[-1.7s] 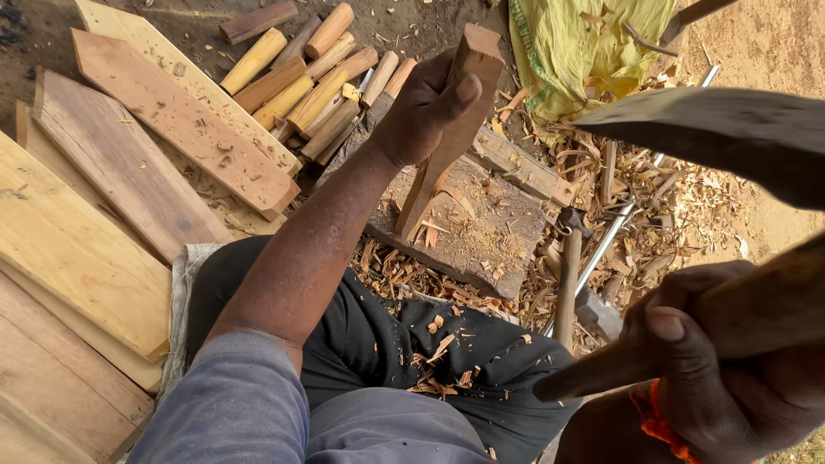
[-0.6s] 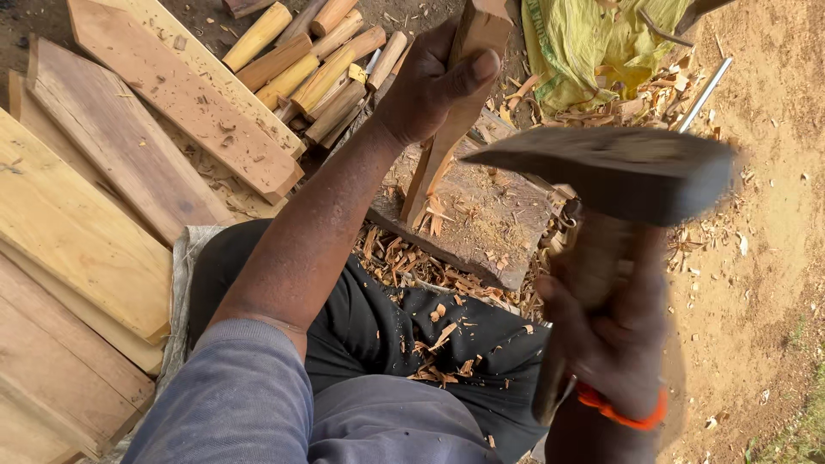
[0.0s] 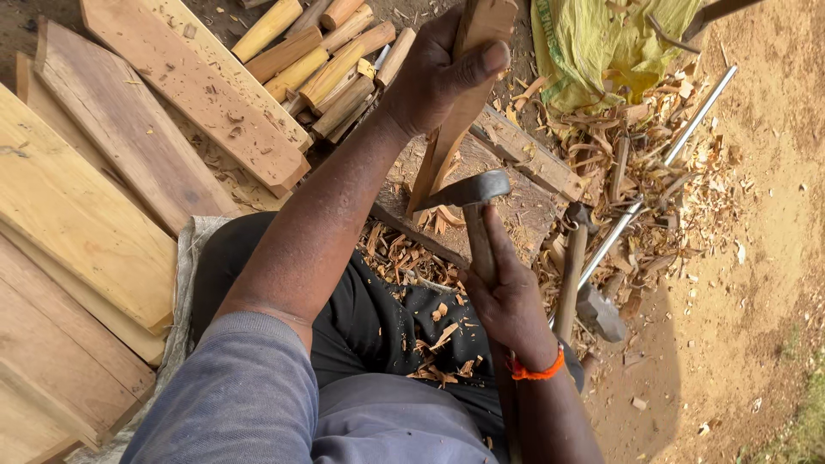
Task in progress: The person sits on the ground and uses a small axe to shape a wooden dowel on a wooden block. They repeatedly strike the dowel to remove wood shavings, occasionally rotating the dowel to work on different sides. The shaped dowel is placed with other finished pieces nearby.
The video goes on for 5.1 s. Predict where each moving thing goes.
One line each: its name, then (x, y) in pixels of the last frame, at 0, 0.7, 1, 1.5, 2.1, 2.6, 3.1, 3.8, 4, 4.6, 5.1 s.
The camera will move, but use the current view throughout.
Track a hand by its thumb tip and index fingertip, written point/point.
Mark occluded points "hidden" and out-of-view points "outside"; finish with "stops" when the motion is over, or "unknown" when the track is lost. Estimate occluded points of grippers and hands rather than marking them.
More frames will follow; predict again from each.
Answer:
tapered wooden dowel: (458, 110) (442, 114) (443, 117) (433, 114) (444, 110) (444, 109) (450, 121) (523, 122) (512, 141) (431, 78) (440, 77)
small axe with wooden handle: (481, 245) (523, 234) (460, 251) (461, 259) (487, 269) (490, 267) (490, 271) (481, 260) (483, 255) (486, 257) (490, 260)
left hand: (494, 66)/(509, 38) (488, 59)/(491, 48) (481, 55)/(488, 36) (461, 44)/(467, 33) (488, 43)/(461, 26) (471, 30)/(467, 27) (461, 52)/(483, 61) (510, 100)/(512, 85) (529, 106)/(524, 94) outside outside
right hand: (464, 267)/(490, 191) (490, 290)/(526, 224) (457, 278)/(473, 210) (456, 284)/(474, 218) (474, 297)/(499, 237) (476, 297)/(503, 235) (476, 301)/(501, 238) (462, 292)/(495, 228) (467, 281)/(498, 224) (464, 287)/(499, 227) (467, 289)/(502, 229)

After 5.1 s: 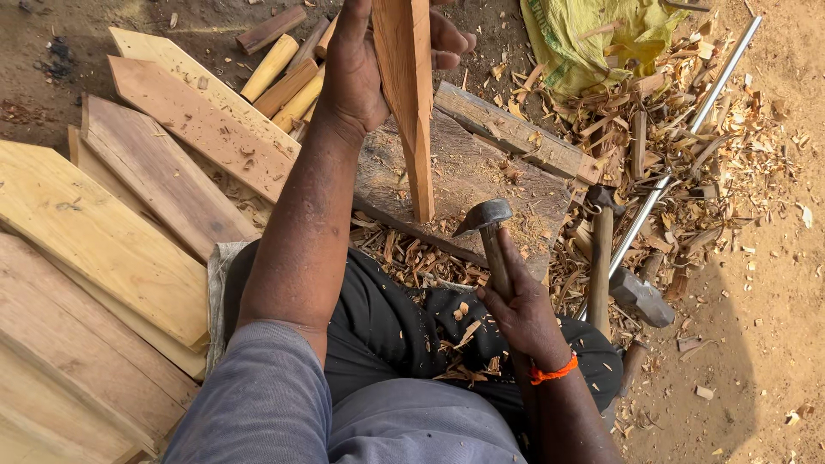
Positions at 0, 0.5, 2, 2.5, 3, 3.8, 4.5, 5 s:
tapered wooden dowel: (409, 93) (428, 97) (450, 111) (448, 110) (438, 108) (425, 117) (415, 112) (407, 113)
small axe with wooden handle: (498, 262) (498, 262) (538, 221) (488, 222) (475, 228) (516, 236) (469, 244) (460, 243)
left hand: (364, 8)/(445, 3) (410, 16)/(451, 18) (464, 59)/(491, 36) (453, 48)/(481, 2) (451, 44)/outside (429, 35)/(455, 47) (395, 39)/(433, 50) (387, 41)/(425, 53)
right hand: (479, 293)/(506, 230) (486, 292)/(503, 229) (504, 255)/(565, 150) (488, 256)/(515, 173) (471, 265)/(484, 189) (497, 277)/(522, 205) (461, 272)/(469, 203) (460, 278)/(466, 207)

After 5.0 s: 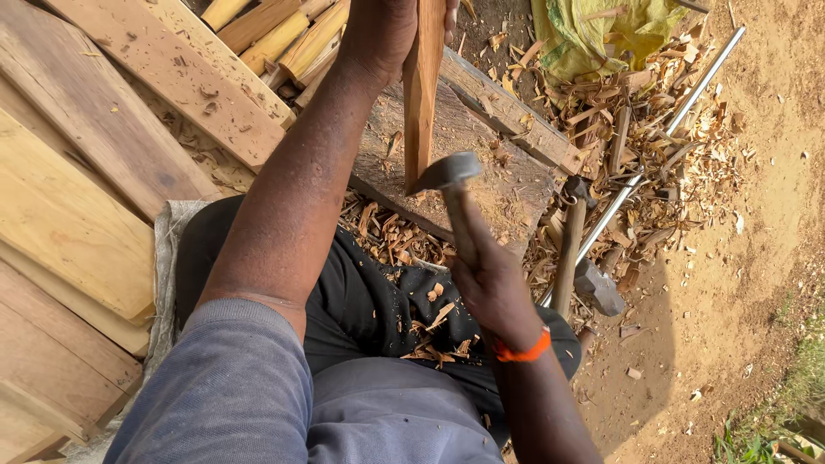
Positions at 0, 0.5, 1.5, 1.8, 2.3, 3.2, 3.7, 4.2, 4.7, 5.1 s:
tapered wooden dowel: (423, 71) (417, 81) (476, 75) (469, 67) (472, 67) (468, 66) (458, 67) (454, 65) (451, 75) (446, 77)
small axe with wooden handle: (464, 226) (464, 229) (549, 227) (502, 198) (516, 198) (652, 232) (623, 229) (478, 226) (566, 217) (612, 220)
left hand: outside outside/(445, 13) outside/(519, 15) outside/(514, 8) outside/(513, 11) outside/(511, 3) outside/(501, 1) outside outside (493, 1)/outside
right hand: (457, 262)/(477, 188) (458, 262)/(472, 191) (512, 265)/(564, 183) (474, 242)/(509, 147) (488, 224)/(539, 130) (578, 269)/(699, 196) (576, 263)/(693, 192) (472, 256)/(490, 189) (517, 243)/(595, 157) (553, 252)/(673, 171)

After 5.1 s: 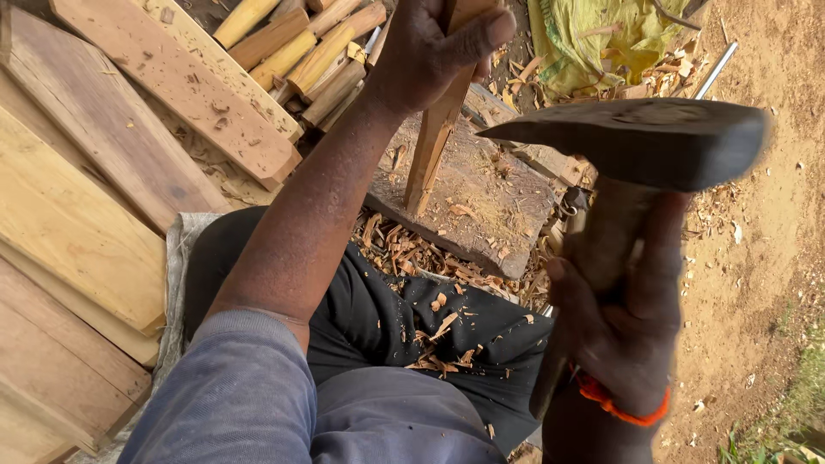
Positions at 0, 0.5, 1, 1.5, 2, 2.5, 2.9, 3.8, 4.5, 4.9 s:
tapered wooden dowel: (445, 103) (448, 102) (454, 106) (453, 110) (456, 113) (460, 98) (507, 93) (492, 95) (480, 112) (523, 150)
small axe with wooden handle: (608, 242) (589, 247) (588, 227) (572, 227) (498, 232) (554, 220) (531, 231) (558, 253) (534, 251) (509, 227)
left hand: (489, 34)/(492, 14) (475, 34)/(495, 26) (502, 46)/(520, 15) (496, 58)/(517, 15) (502, 59)/(519, 22) (499, 47)/outside outside (513, 38)/(520, 47) outside/(524, 51) (569, 64)/(561, 94)
right hand: (552, 273)/(666, 196) (544, 279)/(627, 196) (542, 265)/(628, 172) (537, 271)/(607, 191) (484, 272)/(515, 198) (521, 259)/(573, 199) (503, 265)/(545, 207) (535, 259)/(573, 239) (502, 289)/(539, 261) (484, 275)/(524, 221)

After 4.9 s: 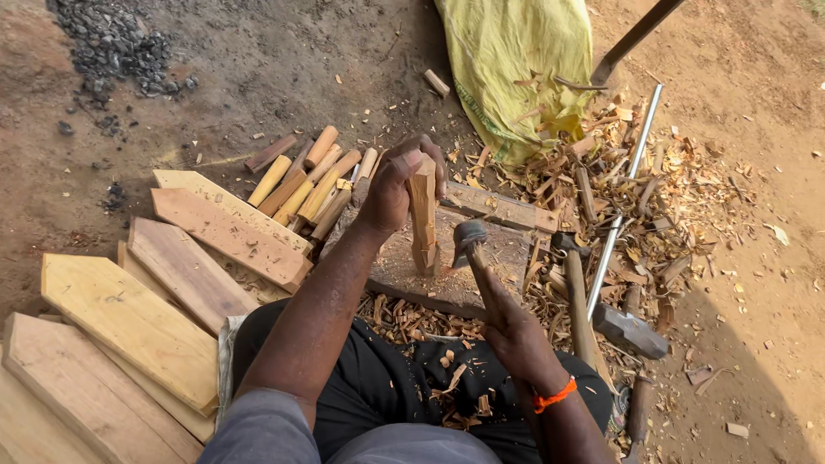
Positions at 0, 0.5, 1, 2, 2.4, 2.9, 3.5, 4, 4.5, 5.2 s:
tapered wooden dowel: (423, 217) (441, 230) (432, 229) (428, 228) (426, 224) (427, 225) (418, 216) (414, 215) (416, 213) (409, 207)
small axe with wooden handle: (486, 284) (591, 283) (607, 292) (633, 287) (699, 279) (663, 278) (582, 267) (547, 268) (586, 277) (458, 270)
left hand: (414, 157)/(434, 174) (463, 169)/(470, 177) (454, 161)/(463, 171) (446, 156)/(456, 171) (439, 149)/(451, 166) (439, 149)/(450, 164) (427, 141)/(440, 158) (419, 135)/(435, 153) (419, 130)/(436, 149) (409, 119)/(430, 139)
right hand: (485, 334)/(495, 273) (556, 339)/(617, 261) (552, 333)/(645, 264) (569, 331)/(690, 263) (603, 337)/(748, 272) (585, 329)/(702, 262) (540, 311)/(615, 233) (510, 312)/(554, 239) (530, 318)/(603, 238) (460, 306)/(463, 246)

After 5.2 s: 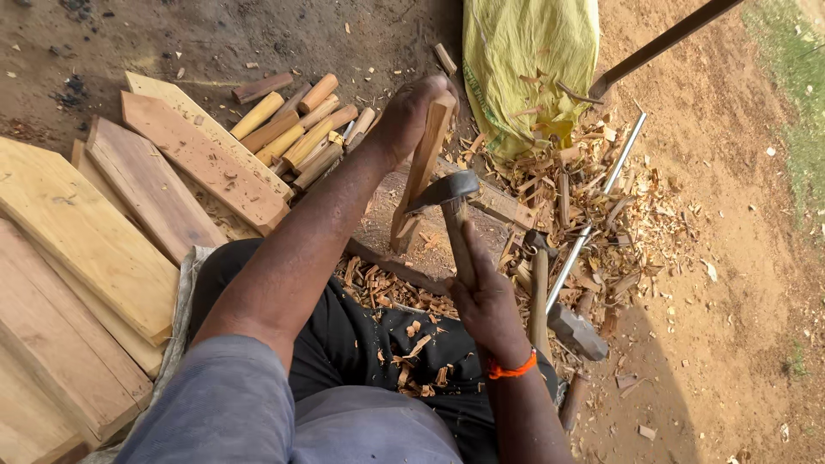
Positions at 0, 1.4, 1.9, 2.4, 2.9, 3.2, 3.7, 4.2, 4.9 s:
tapered wooden dowel: (421, 173) (452, 199) (446, 202) (447, 199) (451, 187) (447, 185) (442, 184) stops
small axe with wooden handle: (462, 242) (525, 252) (497, 260) (487, 262) (519, 242) (608, 264) (653, 273) (667, 281) (695, 277)
left hand: (444, 83)/(457, 110) (490, 115)/(489, 141) (486, 113)/(486, 138) (483, 103)/(485, 131) (480, 100)/(484, 128) (480, 102)/(481, 127) (472, 97)/(474, 124) (464, 94)/(470, 119) (474, 100)/(479, 125)
right hand: (454, 278)/(473, 219) (499, 294)/(541, 231) (501, 290)/(543, 224) (474, 296)/(503, 232) (494, 282)/(534, 218) (543, 299)/(629, 240) (566, 300)/(675, 246) (566, 303)/(681, 256) (604, 316)/(744, 268)

